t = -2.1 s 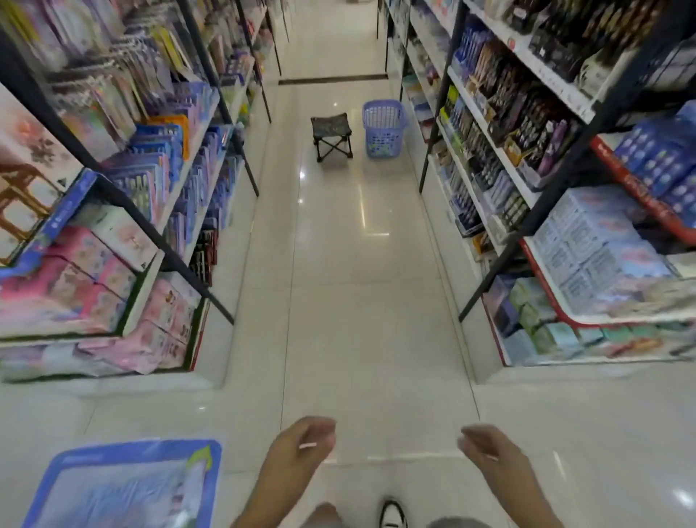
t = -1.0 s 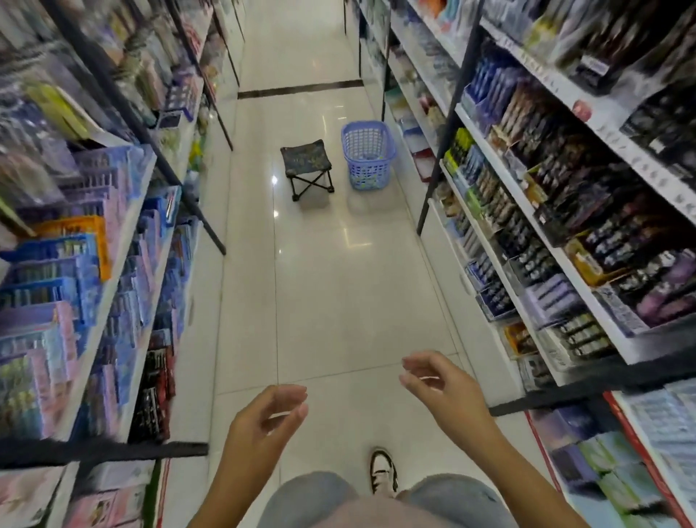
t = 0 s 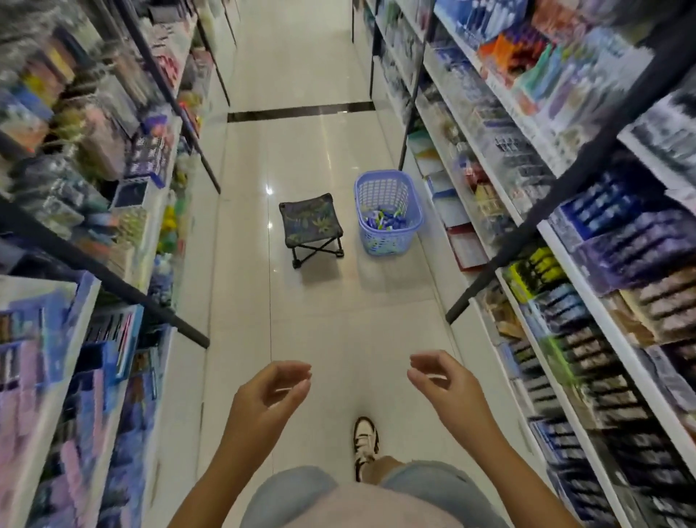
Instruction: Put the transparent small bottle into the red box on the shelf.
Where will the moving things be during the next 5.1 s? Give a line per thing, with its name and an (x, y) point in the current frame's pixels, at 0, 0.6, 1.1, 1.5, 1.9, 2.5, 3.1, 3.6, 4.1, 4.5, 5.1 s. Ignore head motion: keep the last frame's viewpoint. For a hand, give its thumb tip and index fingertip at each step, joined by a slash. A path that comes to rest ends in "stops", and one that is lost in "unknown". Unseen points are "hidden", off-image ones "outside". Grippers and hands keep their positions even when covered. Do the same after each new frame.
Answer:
left hand: (307, 384)/(310, 371) (304, 182)/(308, 174) (342, 113)/(345, 108) (388, 73)/(390, 74) (399, 125)/(402, 123) (392, 205)/(399, 208) (384, 213)/(386, 216) (389, 220)/(389, 223) (393, 216)/(394, 220) (394, 218)/(388, 222) (376, 218)/(381, 221)
right hand: (409, 370)/(409, 359) (371, 188)/(371, 183) (382, 135)/(385, 128) (413, 106)/(417, 103) (413, 154)/(418, 157) (394, 217)/(402, 212) (385, 219)/(394, 223) (382, 222)/(391, 225) (395, 218)/(399, 227) (393, 221)/(389, 226) (375, 217)/(383, 223)

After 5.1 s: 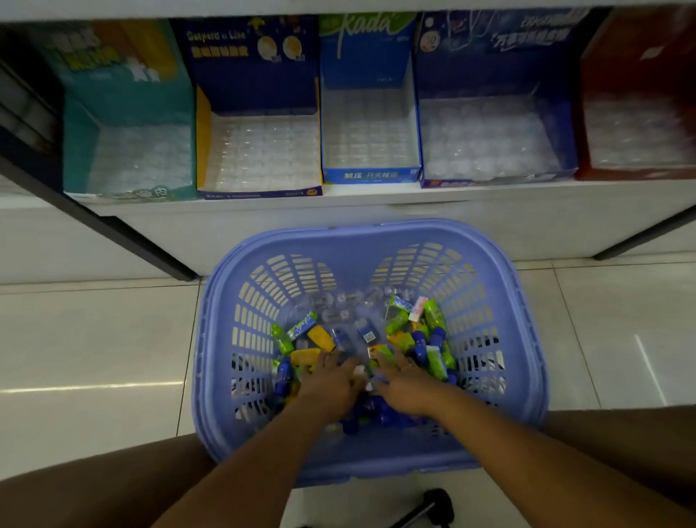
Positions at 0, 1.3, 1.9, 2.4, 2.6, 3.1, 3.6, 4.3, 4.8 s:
small transparent bottle: hidden hidden (375, 301) (390, 301) (394, 289) (488, 202) (664, 102) (601, 86) (592, 90)
small transparent bottle: hidden (351, 297) (350, 299) (366, 297) (373, 297) (429, 199) (591, 120) (598, 151) (627, 112)
left hand: (364, 374)/(359, 356) (371, 341)/(367, 326) (362, 320)/(361, 297) (385, 304)/(378, 304) (378, 295)/(379, 302) (466, 198)/(471, 200) (622, 116)/(617, 125) (628, 147)/(606, 157) (647, 129)/(620, 109)
right hand: (373, 381)/(376, 354) (380, 315)/(363, 289) (386, 304)/(382, 288) (404, 304)/(400, 291) (388, 292)/(390, 278) (489, 202)/(480, 168) (673, 79)/(654, 95) (587, 90)/(591, 85) (645, 116)/(623, 102)

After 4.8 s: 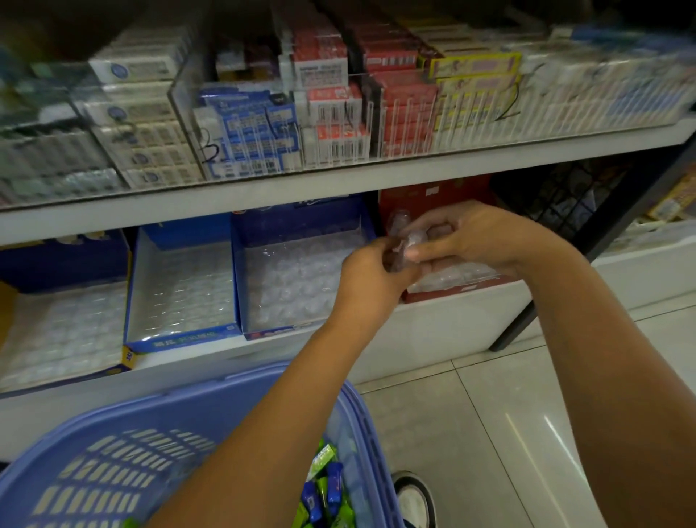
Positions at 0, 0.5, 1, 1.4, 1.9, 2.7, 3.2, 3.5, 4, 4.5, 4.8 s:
small transparent bottle: (407, 248) (416, 220) stops
small transparent bottle: hidden hidden hidden hidden hidden hidden (285, 441) (270, 417) (307, 362) (401, 295) (455, 213)
small transparent bottle: hidden hidden hidden hidden hidden hidden (239, 457) (229, 446) (250, 395) (364, 257) (400, 249)
left hand: (426, 262)/(407, 243) (430, 233)/(407, 217) (429, 311)/(424, 265) (431, 317)/(420, 265) (352, 367)/(358, 354) (226, 469)/(237, 441) (236, 457)/(240, 439) (247, 438)/(250, 447) (273, 360)/(304, 362) (389, 267)/(399, 257) (412, 249)/(404, 251)
right hand: (404, 259)/(395, 243) (422, 235)/(428, 225) (434, 214)/(426, 207) (432, 201)/(430, 209) (369, 266)/(389, 261) (295, 443)/(294, 423) (272, 443)/(286, 432) (264, 393)/(255, 407) (308, 364)/(310, 338) (382, 307)/(390, 278) (457, 218)/(468, 197)

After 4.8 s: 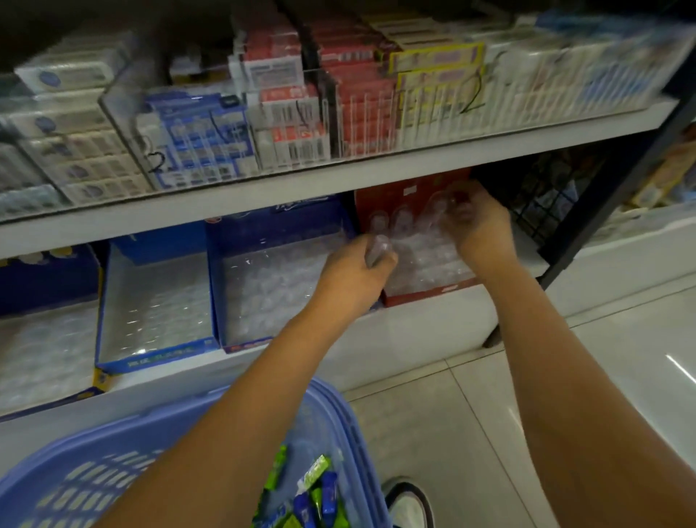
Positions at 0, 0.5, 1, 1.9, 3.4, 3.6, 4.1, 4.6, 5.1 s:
small transparent bottle: (378, 250) (388, 267) (400, 258) (464, 193) (454, 204) stops
small transparent bottle: hidden hidden hidden hidden hidden hidden (214, 497) (209, 490) (216, 427)
small transparent bottle: hidden hidden hidden hidden hidden hidden hidden (191, 490) (210, 482)
left hand: (393, 250)/(386, 252) (397, 270)/(389, 285) (407, 254)/(405, 251) (442, 299)/(433, 257) (156, 515)/(166, 499) (159, 499)/(171, 479) (178, 488)/(185, 467) (177, 497)/(185, 476) (203, 478)/(201, 486)
right hand: (438, 216)/(448, 194) (437, 207)/(427, 189) (433, 212)/(429, 198) (464, 201)/(471, 188) (240, 514)/(251, 516) (229, 517)/(227, 493) (213, 500)/(220, 487) (200, 504)/(222, 499) (215, 436)/(214, 405)

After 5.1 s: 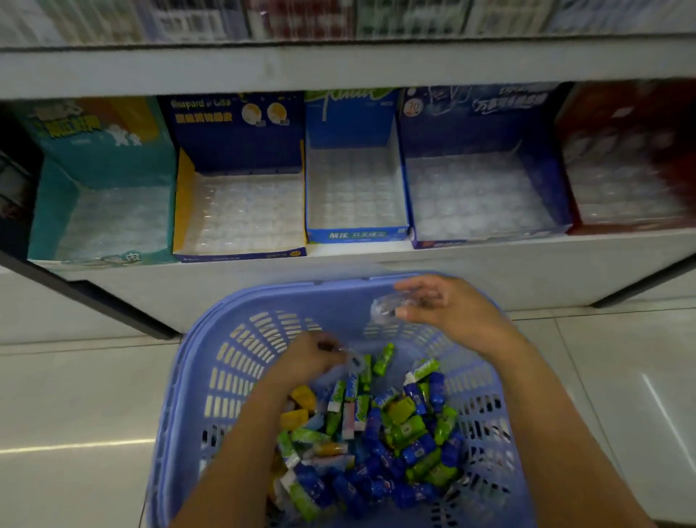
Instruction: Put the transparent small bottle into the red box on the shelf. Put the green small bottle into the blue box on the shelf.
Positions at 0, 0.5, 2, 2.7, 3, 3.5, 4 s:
small transparent bottle: (390, 308) (694, 149) (681, 154) (651, 159) stops
small transparent bottle: (348, 355) (545, 251) (610, 158) (621, 162) stops
green and blue Kada eraser: hidden hidden hidden hidden hidden (384, 378) (387, 298)
green and blue Kada eraser: hidden hidden hidden hidden hidden (360, 374) (337, 293)
left hand: (347, 350)/(342, 356) (573, 241)/(544, 241) (622, 150)/(612, 135) (335, 404)/(328, 388) (331, 386)/(328, 397) (357, 371)/(347, 385) (353, 277)/(363, 290)
right hand: (397, 315)/(391, 290) (683, 159)/(690, 137) (651, 157)/(658, 172) (413, 373)/(411, 360) (414, 377)/(411, 356) (380, 379)/(386, 381) (395, 290)/(387, 280)

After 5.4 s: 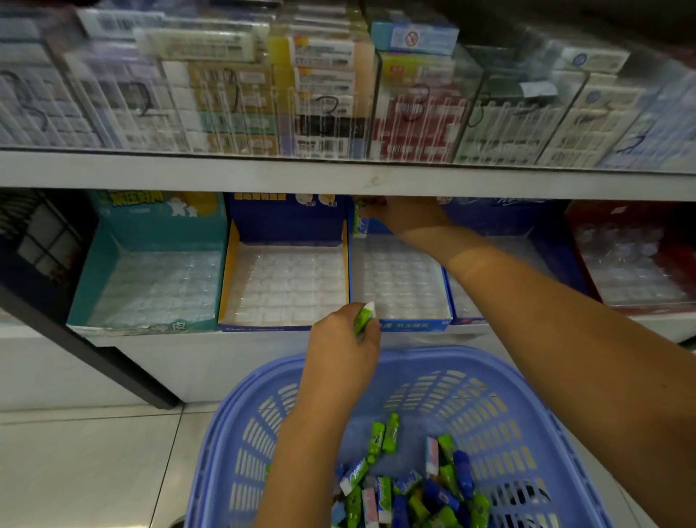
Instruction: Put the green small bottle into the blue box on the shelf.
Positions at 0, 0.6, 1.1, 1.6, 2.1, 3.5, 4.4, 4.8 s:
green and blue Kada eraser: (363, 317) (362, 318) (356, 313) (376, 279) (378, 222) (364, 237) stops
green and blue Kada eraser: hidden hidden hidden hidden hidden (375, 481) (438, 284) (373, 230)
green and blue Kada eraser: hidden hidden hidden hidden hidden (301, 464) (388, 343) (362, 313)
left hand: (370, 311)/(371, 306) (369, 313)/(377, 332) (349, 299)/(376, 296) (365, 278)/(383, 262) (398, 327)/(387, 281) (347, 466)/(349, 460) (377, 321)/(403, 357) (356, 310)/(376, 316)
right hand: (359, 208)/(363, 201) (363, 214)/(357, 205) (370, 290)/(362, 270) (392, 273)/(364, 291) (390, 213)/(387, 208) (364, 476)/(379, 480) (433, 289)/(429, 271) (381, 220)/(370, 208)

